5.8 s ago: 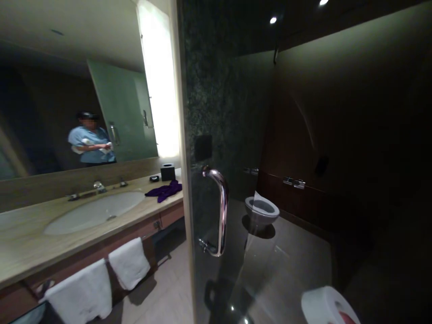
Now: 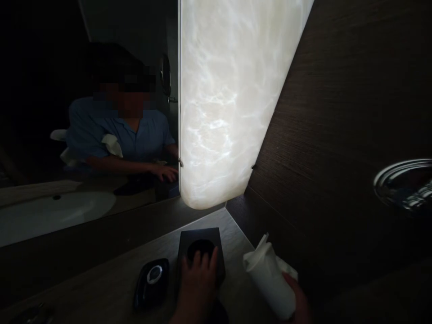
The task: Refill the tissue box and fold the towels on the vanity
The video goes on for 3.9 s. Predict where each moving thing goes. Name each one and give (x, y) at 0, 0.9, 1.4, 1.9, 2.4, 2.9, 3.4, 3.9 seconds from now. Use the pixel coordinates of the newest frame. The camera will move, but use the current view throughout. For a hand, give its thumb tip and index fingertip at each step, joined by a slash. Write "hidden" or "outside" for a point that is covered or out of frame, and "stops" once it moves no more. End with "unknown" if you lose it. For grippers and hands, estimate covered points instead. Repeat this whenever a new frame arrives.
stack of white tissues: (270, 277) (181, 252) (202, 249) (208, 250) (198, 255) (200, 252) (197, 256) (198, 240)
black tissue box: (201, 257) (196, 264) (199, 255) (204, 258) (199, 262) stops
left hand: (212, 284)/(222, 251) (193, 286)/(189, 262) (206, 271)/(209, 261) (205, 276)/(205, 257) (171, 286)/(174, 283) (177, 287)/(180, 282) (178, 291)/(183, 286) (215, 278)/(211, 256)
right hand: (280, 274)/(267, 278) (220, 273)/(214, 269) unknown

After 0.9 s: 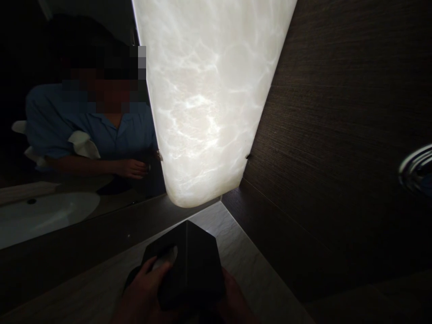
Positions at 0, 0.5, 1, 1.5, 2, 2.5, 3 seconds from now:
stack of white tissues: (167, 258) (191, 252) (197, 254) (188, 259) (186, 260) (184, 263) (183, 246)
black tissue box: (186, 268) (189, 258) (194, 263) (189, 266) (187, 268) (188, 268) (190, 265)
left hand: (180, 298)/(174, 271) (196, 278)/(200, 265) (194, 284)/(193, 263) (151, 303)/(155, 299) (160, 302)/(163, 297) (161, 308)/(165, 303) (205, 287)/(201, 260)

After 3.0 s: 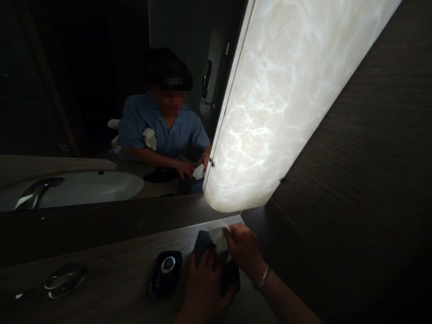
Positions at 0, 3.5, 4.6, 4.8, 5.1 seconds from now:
stack of white tissues: (219, 241) (214, 248) (225, 254) (222, 252) (216, 265)
right hand: (229, 227)/(231, 239) (215, 232)/(217, 237) (230, 255)/(231, 258) (233, 254)/(230, 257) (224, 278)/(217, 268)

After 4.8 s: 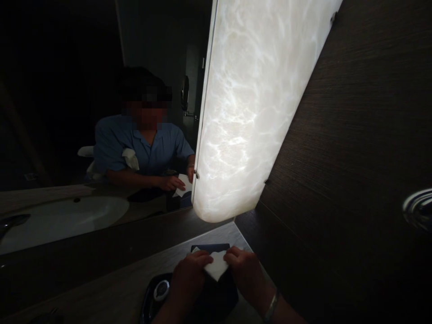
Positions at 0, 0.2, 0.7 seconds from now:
stack of white tissues: (216, 265) (212, 280) (212, 272)
left hand: (203, 271)/(215, 269) (198, 302)/(217, 275) (214, 275)/(209, 284)
right hand: (227, 265)/(225, 269) (221, 292)/(213, 283) (220, 285)/(214, 271)

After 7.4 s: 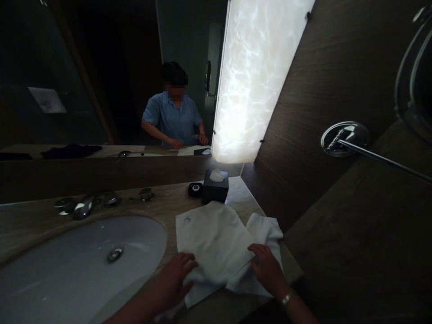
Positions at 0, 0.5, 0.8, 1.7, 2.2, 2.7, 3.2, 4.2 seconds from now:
white hand towel with logo: (215, 248) (200, 263) (199, 260) (184, 265) (184, 266) (201, 249) (201, 254) (195, 245)
white hand towel with logo: (265, 243) (263, 263) (263, 246) stops
left hand: (188, 283)/(196, 266) (138, 313)/(156, 302) (178, 232)/(171, 227) unknown
right hand: (254, 269)/(247, 254) (262, 234)/(257, 236) (225, 223)/(222, 210) (211, 248)/(205, 245) (196, 254)/(190, 254) (224, 242)/(220, 243) (221, 269)/(218, 269) (212, 252)/(211, 246)

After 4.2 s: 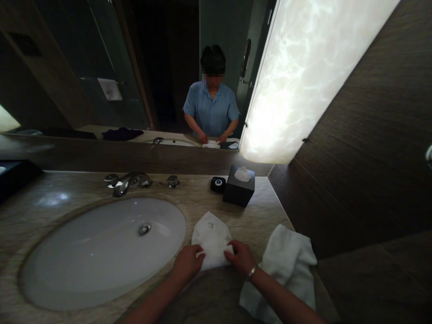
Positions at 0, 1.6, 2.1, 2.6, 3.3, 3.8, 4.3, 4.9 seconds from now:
white hand towel with logo: (212, 243) (222, 224) (262, 187) (264, 191) stops
white hand towel with logo: (283, 272) (283, 272) (283, 272) (273, 271) (231, 254) (217, 253) (208, 258) (216, 263)
left hand: (202, 255)/(202, 253) (208, 220)/(209, 225) (228, 216)/(225, 210) (238, 261)/(235, 244) (234, 210)/(229, 200) unknown
right hand: (228, 254)/(227, 246) (211, 223)/(211, 220) (257, 186)/(256, 181) (279, 237)/(275, 233) (277, 233)/(278, 226) (265, 269)/(264, 263) (233, 252)/(232, 236) (253, 261)/(248, 256)

